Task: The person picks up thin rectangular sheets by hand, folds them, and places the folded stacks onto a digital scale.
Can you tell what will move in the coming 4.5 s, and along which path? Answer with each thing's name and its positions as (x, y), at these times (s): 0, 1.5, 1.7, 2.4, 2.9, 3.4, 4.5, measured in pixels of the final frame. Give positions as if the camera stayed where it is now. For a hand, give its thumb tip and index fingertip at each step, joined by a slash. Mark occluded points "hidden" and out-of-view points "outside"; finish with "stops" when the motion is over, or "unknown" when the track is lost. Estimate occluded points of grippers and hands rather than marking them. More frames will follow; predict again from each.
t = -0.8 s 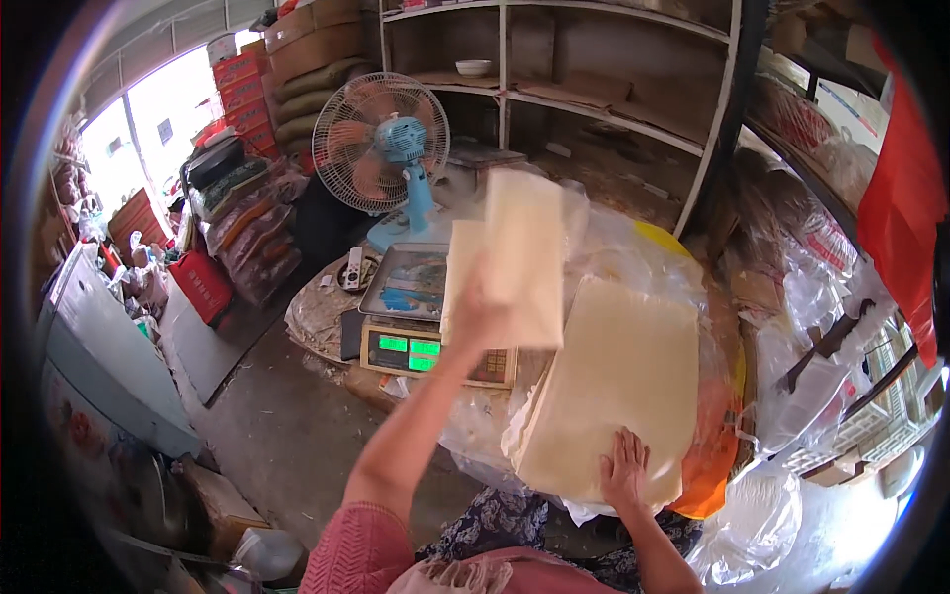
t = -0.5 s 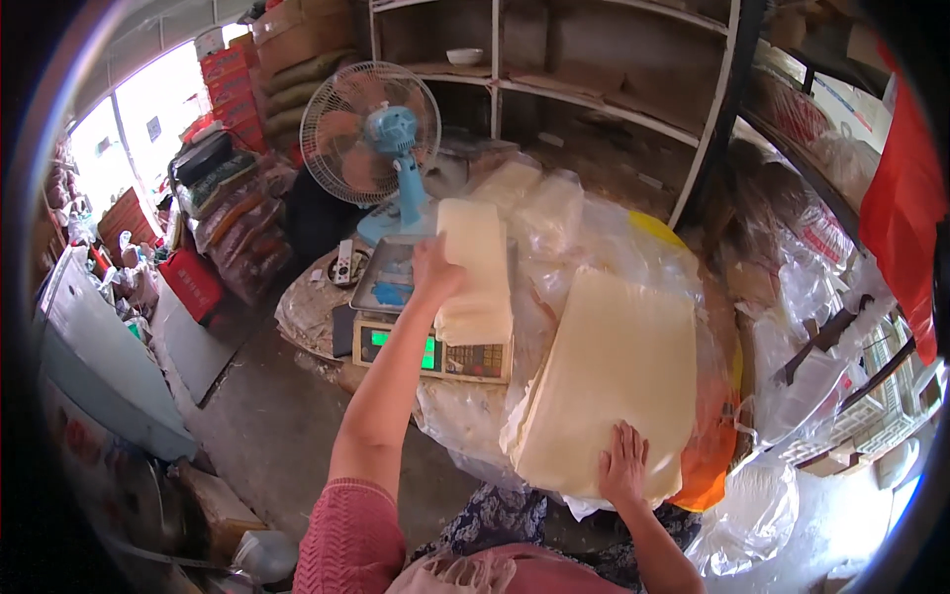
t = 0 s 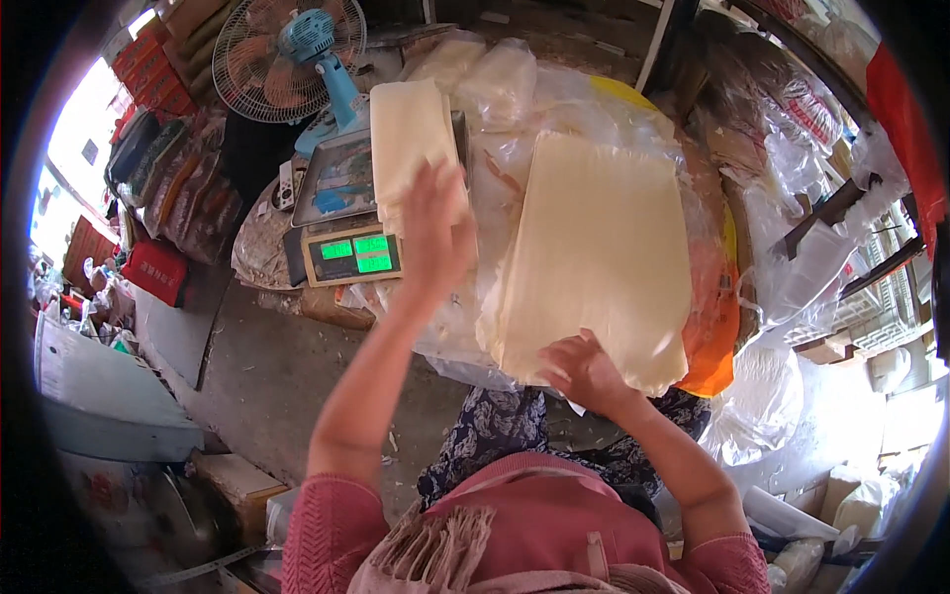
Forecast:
large thin cream sheet: (601, 255) (620, 243) (647, 220) (611, 266) (612, 283) (603, 255) (597, 250)
left hand: (469, 214)/(459, 172) (574, 363)/(566, 319) (564, 354)/(554, 311) (512, 366)/(525, 356) (513, 290)/(508, 260) (547, 342)/(550, 306) (545, 345)/(549, 301)
right hand: (549, 372)/(547, 352) (682, 243)/(684, 233) (704, 275)/(697, 235) (703, 391)/(693, 383) (690, 311)/(693, 299) (626, 331)/(634, 296) (625, 333)/(647, 289)

